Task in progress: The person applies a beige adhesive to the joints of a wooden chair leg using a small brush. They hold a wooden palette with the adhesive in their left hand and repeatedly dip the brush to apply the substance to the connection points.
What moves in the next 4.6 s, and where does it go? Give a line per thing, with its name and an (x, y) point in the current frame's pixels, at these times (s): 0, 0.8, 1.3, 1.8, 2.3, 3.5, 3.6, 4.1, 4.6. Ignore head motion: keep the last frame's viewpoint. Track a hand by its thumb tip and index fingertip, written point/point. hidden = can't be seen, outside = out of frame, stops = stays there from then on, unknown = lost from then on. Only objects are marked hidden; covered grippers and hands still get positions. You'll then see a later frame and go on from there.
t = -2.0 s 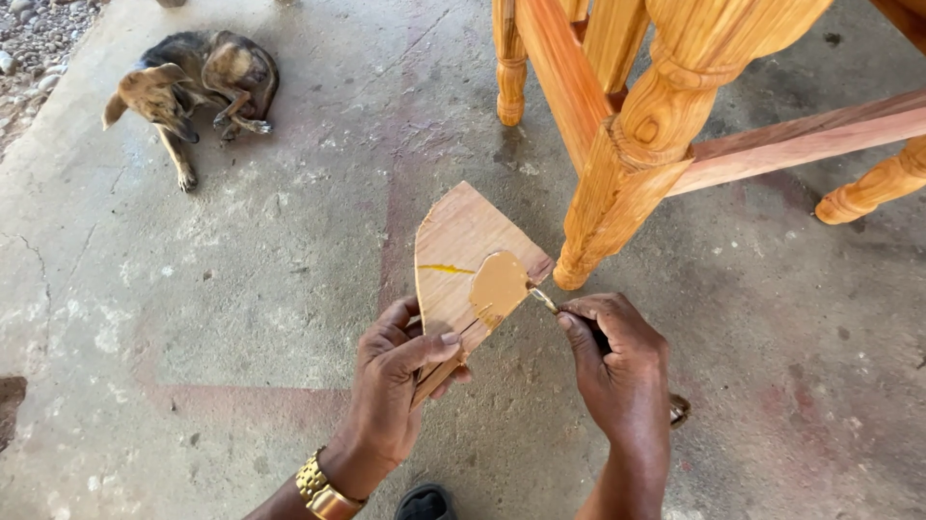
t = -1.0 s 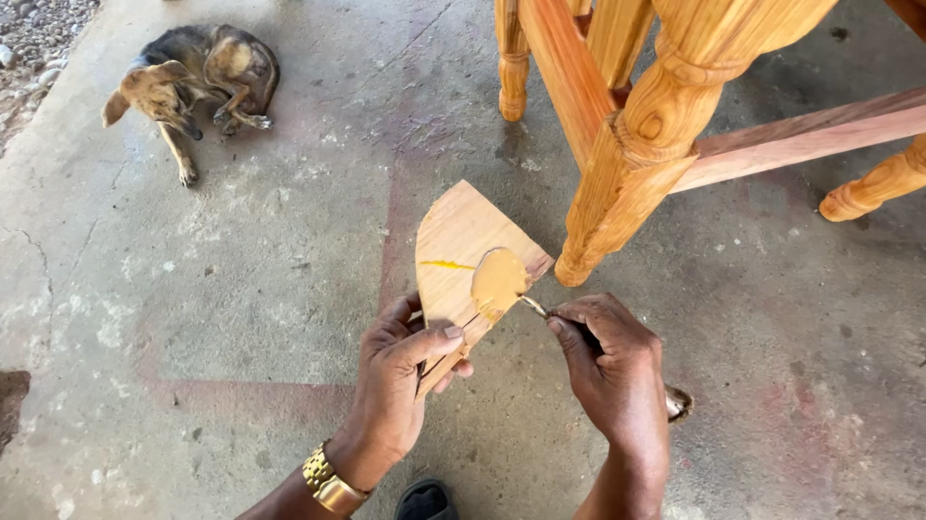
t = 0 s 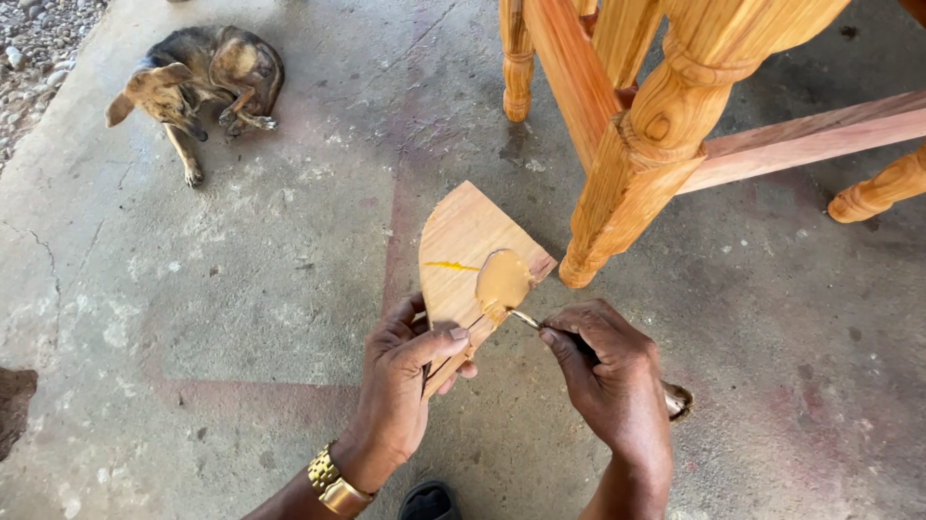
wooden palette with beige adhesive: (475, 273) (476, 271) (476, 262) (440, 296) (435, 304) (430, 309) (428, 308) (433, 307) (434, 303)
narrow metal applicator tool with dark handle: (586, 351) (589, 350) (597, 358) (668, 317) (665, 310) (692, 300) (691, 300) (700, 302) (701, 302)
left hand: (456, 335)/(458, 300) (458, 334)/(460, 297) (452, 329)/(453, 295) (416, 350)/(417, 320) (408, 364)/(407, 330) (406, 360)/(402, 337) (403, 359)/(400, 336) (410, 355)/(406, 333) (407, 358)/(408, 332)
right hand: (547, 333)/(551, 325) (552, 330)/(555, 320) (561, 343)/(564, 337) (690, 299)/(695, 300) (686, 295)/(692, 296) (677, 285)/(677, 284) (679, 284)/(678, 285) stops

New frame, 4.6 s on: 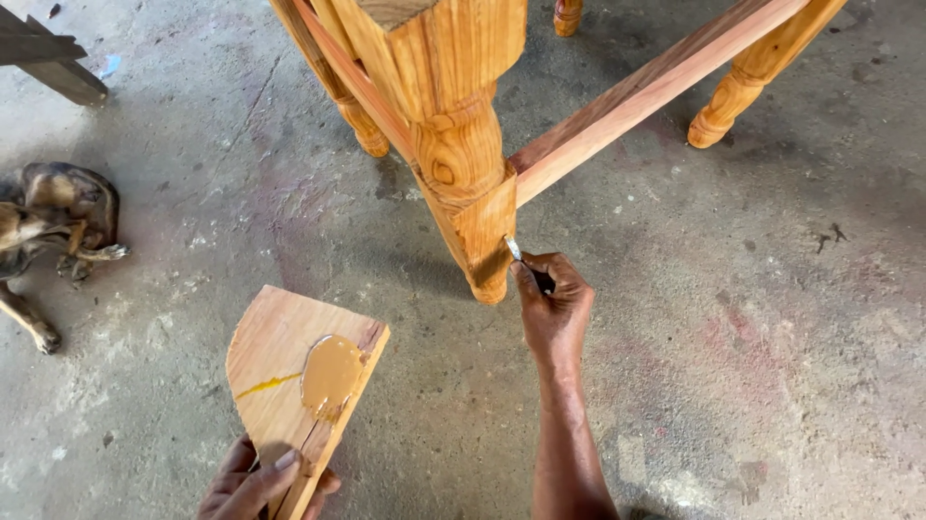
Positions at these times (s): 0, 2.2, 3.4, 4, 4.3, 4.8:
wooden palette with beige adhesive: (301, 381) (443, 395) (645, 221) outside outside outside
narrow metal applicator tool with dark handle: (537, 274) (550, 426) (692, 327) (886, 328) (899, 234) outside
left hand: (286, 458)/(289, 422) (416, 480)/(430, 431) (624, 274)/(604, 251) outside outside (776, 4)/(721, 2)
right hand: (519, 264)/(517, 263) (571, 373)/(553, 379) (725, 297)/(714, 302) outside/(911, 298) outside/(907, 193) outside

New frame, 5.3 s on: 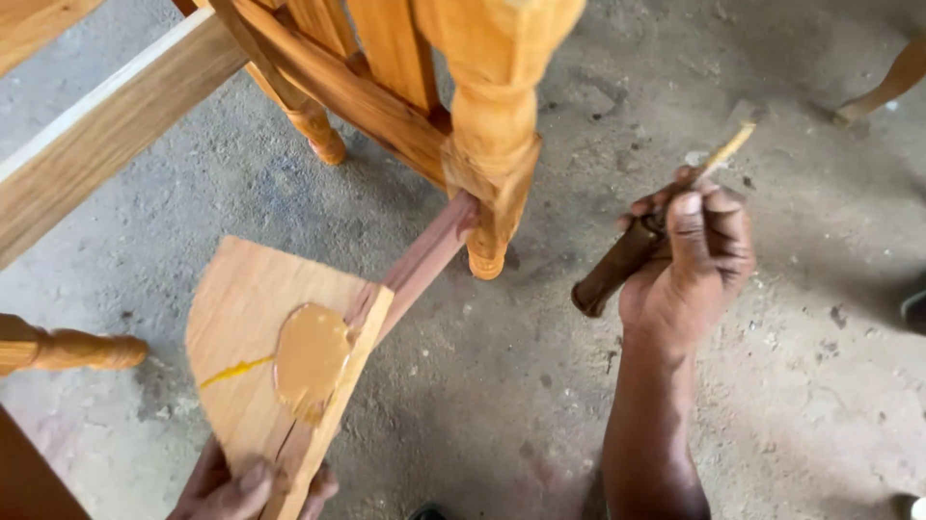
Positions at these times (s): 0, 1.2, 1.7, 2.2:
wooden palette with beige adhesive: (282, 361) (313, 392) (319, 396) (322, 397)
narrow metal applicator tool with dark handle: (655, 231) (486, 437) (498, 452) (504, 454)
left hand: (226, 517)/(240, 447) (303, 483)/(313, 427) (313, 496)/(315, 434) (319, 497)/(323, 434)
right hand: (687, 200)/(693, 197) (450, 423)/(443, 418) (468, 431)/(449, 407) (467, 437)/(445, 420)

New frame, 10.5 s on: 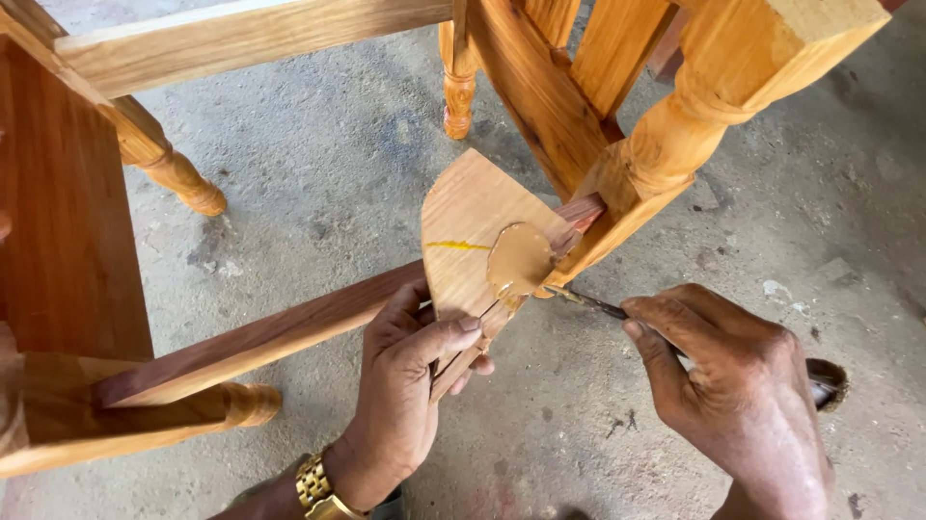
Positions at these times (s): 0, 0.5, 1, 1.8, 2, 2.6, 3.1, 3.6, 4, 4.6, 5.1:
wooden palette with beige adhesive: (486, 253) (489, 253) (492, 253) (375, 290) (372, 290) (376, 289) (380, 288) (386, 286) (389, 284) (397, 286) (432, 279)
narrow metal applicator tool with dark handle: (683, 338) (673, 335) (663, 348) (614, 295) (619, 293) (619, 289) (632, 285) (644, 292) (655, 301) stops
left hand: (465, 323)/(466, 294) (467, 323)/(470, 299) (469, 322)/(471, 299) (343, 359)/(355, 326) (342, 361)/(354, 334) (347, 361)/(358, 332) (351, 357)/(359, 327) (356, 355)/(363, 318) (360, 355)/(365, 313) (366, 356)/(373, 311) (412, 349)/(419, 306)
right hand: (632, 326)/(631, 306) (622, 327)/(622, 304) (620, 334)/(619, 315) (625, 288)/(620, 281) (627, 286)/(621, 278) (625, 283)/(620, 277) (621, 282)/(628, 274) (629, 284)/(637, 281) (639, 291)/(648, 284) (637, 292)/(645, 284) (632, 303)/(643, 294)

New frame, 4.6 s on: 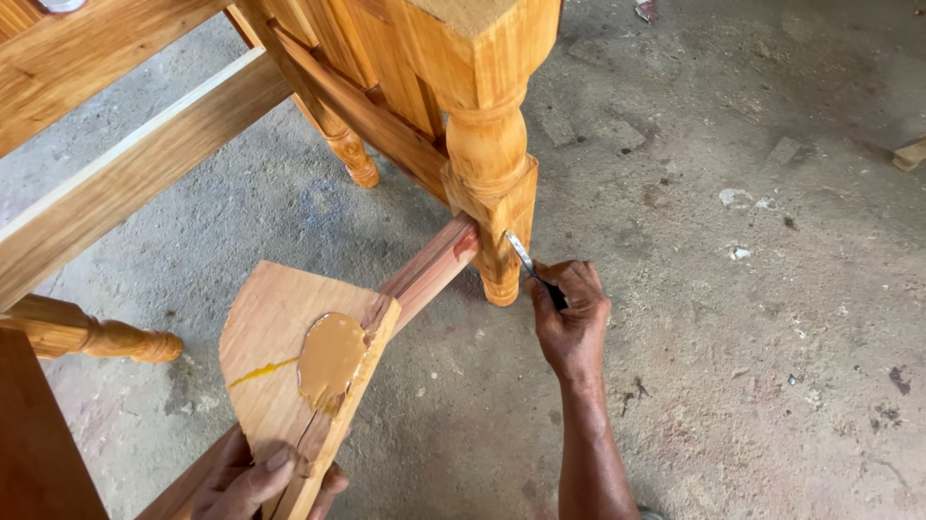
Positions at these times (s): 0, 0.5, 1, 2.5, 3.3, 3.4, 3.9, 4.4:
wooden palette with beige adhesive: (304, 368) (309, 359) (325, 347) (328, 358) (330, 358) (327, 358) (332, 358) (336, 357)
narrow metal applicator tool with dark handle: (544, 283) (535, 293) (453, 383) (541, 282) stops
left hand: (284, 455)/(295, 399) (299, 442)/(314, 387) (303, 427)/(317, 397) (296, 442)/(315, 382) stops
right hand: (529, 280)/(532, 269) (518, 297)/(523, 285) (427, 379)/(425, 367) (526, 273)/(529, 273) stops

